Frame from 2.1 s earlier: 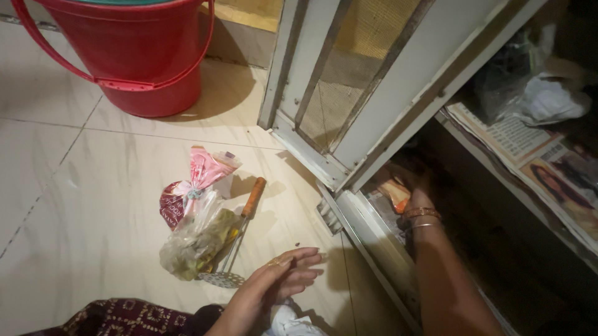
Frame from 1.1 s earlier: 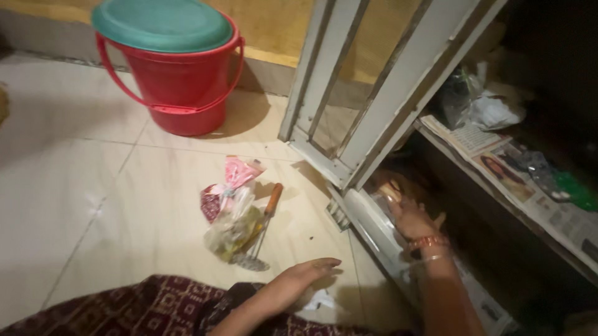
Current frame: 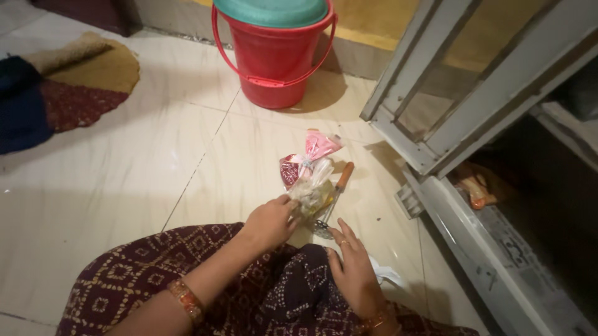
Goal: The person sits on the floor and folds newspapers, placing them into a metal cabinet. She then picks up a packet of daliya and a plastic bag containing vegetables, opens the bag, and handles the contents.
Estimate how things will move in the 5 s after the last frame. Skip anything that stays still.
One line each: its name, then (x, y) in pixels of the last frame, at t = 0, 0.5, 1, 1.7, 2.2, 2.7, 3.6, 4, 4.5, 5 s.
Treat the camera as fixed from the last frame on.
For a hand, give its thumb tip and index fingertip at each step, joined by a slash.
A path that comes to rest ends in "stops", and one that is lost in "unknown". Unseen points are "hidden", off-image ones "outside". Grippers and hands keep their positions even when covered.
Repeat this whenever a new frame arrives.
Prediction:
clear plastic bag with yellow-green contents: (312, 196) (317, 200) (305, 209) (298, 229) (305, 268) (306, 263) stops
left hand: (297, 219)/(296, 206) (306, 222)/(316, 206) (302, 208)/(296, 192) (286, 199)/(290, 196) (317, 244)/(312, 229) (306, 241)/(312, 227) (312, 244)/(312, 234) (311, 253)/(314, 245) stops
right hand: (329, 250)/(332, 230) (329, 249)/(328, 236) (338, 243)/(334, 237) (318, 255)/(318, 258) (322, 245)/(333, 227) (330, 236)/(323, 232) (372, 257)/(383, 239) (533, 323)/(556, 304) (492, 319)/(538, 282) (506, 325)/(548, 284)

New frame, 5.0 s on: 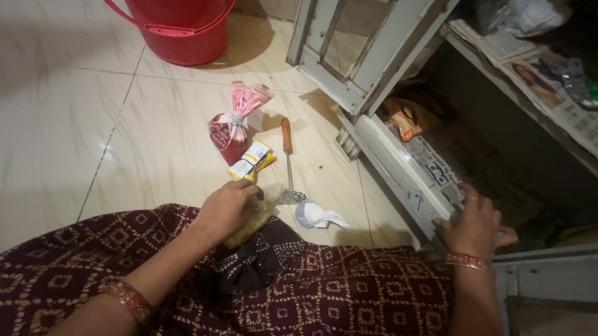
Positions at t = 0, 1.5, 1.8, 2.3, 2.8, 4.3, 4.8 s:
right hand: (434, 228)/(463, 186) (433, 252)/(440, 240) (427, 219)/(426, 219) (445, 191)/(461, 175) (351, 188)/(357, 173) (404, 179)/(404, 154) (416, 180)/(410, 159)

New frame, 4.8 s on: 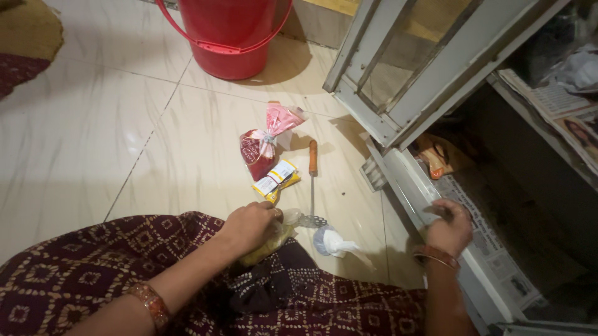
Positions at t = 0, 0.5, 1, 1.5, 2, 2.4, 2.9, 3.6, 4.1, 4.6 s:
clear plastic bag with yellow-green contents: (272, 238) (272, 239) (271, 239) (270, 237) (265, 235) (262, 231) (267, 234) (271, 226) (269, 228) (267, 230)
left hand: (273, 228)/(277, 221) (273, 228)/(276, 220) (273, 228)/(273, 220) (268, 224)/(275, 217) (265, 212)/(266, 200) (268, 201)/(264, 192) (269, 206)/(274, 195) (275, 203)/(277, 184) (275, 205)/(273, 192) (283, 210)/(280, 195)
right hand: (442, 223)/(438, 202) (429, 222)/(430, 199) (419, 215)/(414, 195) (383, 203)/(387, 197) (368, 206)/(365, 196) (272, 225)/(277, 199) (289, 219)/(282, 209) (294, 211)/(293, 203) (280, 217)/(285, 211) (278, 223)/(287, 215)

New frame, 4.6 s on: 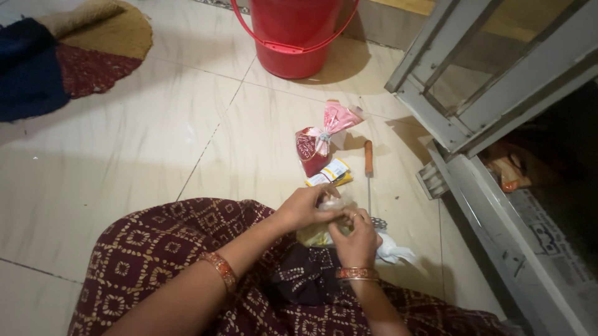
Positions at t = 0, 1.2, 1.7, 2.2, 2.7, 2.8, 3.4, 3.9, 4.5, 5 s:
clear plastic bag with yellow-green contents: (320, 229) (316, 227) (325, 228) (326, 226) (328, 226) (326, 225) (331, 217) (323, 218) (315, 221) (308, 224)
left hand: (338, 212)/(336, 197) (336, 189)/(328, 198) (336, 190)/(331, 197) (335, 187)/(333, 199) (332, 199)/(337, 185) (330, 193)/(332, 180) (332, 191)/(337, 181) (331, 202)/(340, 199) (330, 196)/(335, 175) (321, 190)/(317, 187)
right hand: (331, 223)/(340, 216) (329, 226)/(335, 209) (350, 219)/(346, 212) (351, 215)/(351, 212) (352, 216)/(350, 209) (352, 216)/(347, 210) (352, 214)/(353, 209) (351, 212)/(360, 192) (337, 207)/(339, 194) (315, 216)/(323, 204)

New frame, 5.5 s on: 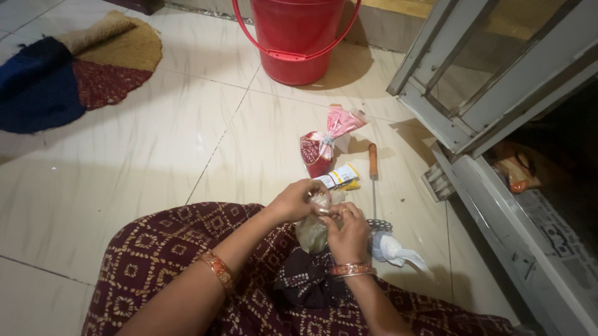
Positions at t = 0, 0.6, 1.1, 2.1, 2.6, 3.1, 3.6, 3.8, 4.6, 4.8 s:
clear plastic bag with yellow-green contents: (315, 229) (317, 230) (317, 228) (317, 226) (325, 216) (328, 217) (351, 241) (348, 253) (383, 313) (391, 304)
left hand: (323, 212)/(328, 196) (322, 205)/(323, 202) (329, 198)/(326, 192) (331, 200)/(324, 185) (340, 205)/(340, 182) (339, 187)/(353, 178) (352, 190)/(363, 166) (383, 193)/(384, 173) (509, 301)/(489, 242) (461, 276)/(461, 211)
right hand: (325, 219)/(331, 214) (327, 218)/(335, 215) (331, 216)/(337, 214) (342, 210)/(345, 203) (366, 198)/(371, 195) (384, 196)/(392, 188) (439, 209)/(452, 195) (463, 241)/(471, 206) (476, 241)/(506, 231) (466, 228)/(483, 225)

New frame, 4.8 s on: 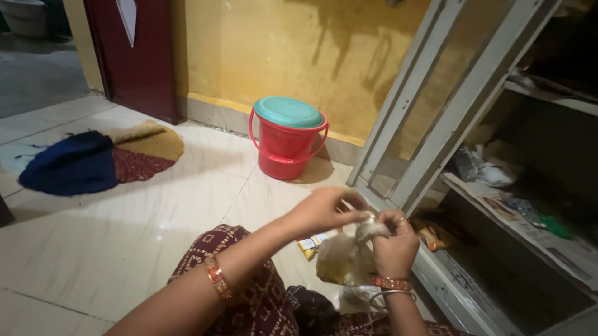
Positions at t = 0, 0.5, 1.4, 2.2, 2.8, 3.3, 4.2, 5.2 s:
clear plastic bag with yellow-green contents: (347, 255) (319, 249) (307, 273) (294, 266) (291, 268) (295, 271) (293, 270) (300, 264)
left hand: (362, 217)/(362, 202) (326, 220)/(323, 213) (305, 245)/(304, 242) (292, 238)/(291, 235) (296, 241)/(298, 236) (297, 258)/(301, 254) (298, 254)/(297, 248) (294, 245)/(295, 246)
right hand: (375, 225)/(380, 221) (339, 233)/(341, 226) (320, 270)/(320, 265) (308, 267)/(309, 248) (302, 264)/(304, 255) (305, 265)/(306, 258) (303, 260)/(304, 250) (369, 255)/(370, 233)

